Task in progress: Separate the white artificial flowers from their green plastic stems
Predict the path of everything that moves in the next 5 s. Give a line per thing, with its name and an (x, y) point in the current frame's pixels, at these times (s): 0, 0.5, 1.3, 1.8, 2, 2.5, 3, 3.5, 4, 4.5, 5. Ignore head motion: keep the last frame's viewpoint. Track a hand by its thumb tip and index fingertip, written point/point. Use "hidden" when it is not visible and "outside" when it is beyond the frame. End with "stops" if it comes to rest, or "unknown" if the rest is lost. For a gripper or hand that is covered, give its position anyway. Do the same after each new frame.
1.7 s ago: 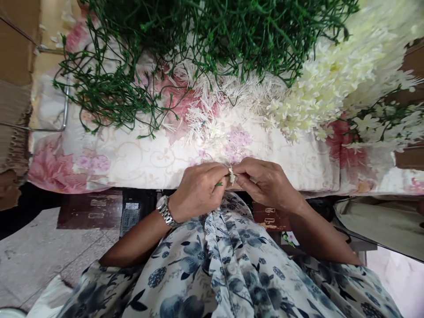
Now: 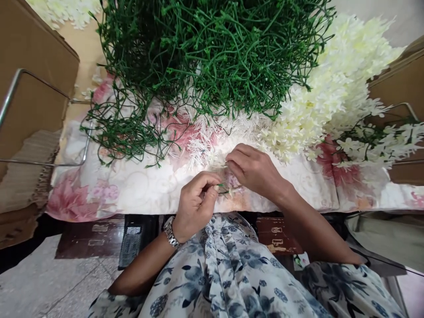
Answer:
small white artificial flower: (225, 164) (254, 168) (242, 173) (230, 183) (227, 182) (242, 192) (232, 193) (229, 188) (225, 182) (224, 181) (221, 182)
left hand: (217, 188)/(222, 187) (218, 189)/(223, 187) (223, 189)/(228, 188) (224, 194)/(231, 191) (222, 193)/(229, 190) (221, 190)/(224, 187) (223, 194)/(229, 191) (223, 191)/(226, 191) (221, 188)/(223, 191) stops
right hand: (232, 160)/(229, 164) (255, 166)/(253, 168) (249, 170)/(245, 171) (236, 184)/(234, 184) (234, 186)/(230, 185) (246, 189)/(245, 191) (239, 194)/(234, 194) (237, 191)/(231, 191) (234, 184)/(232, 188) (233, 186)/(228, 188) (230, 186)/(226, 187)

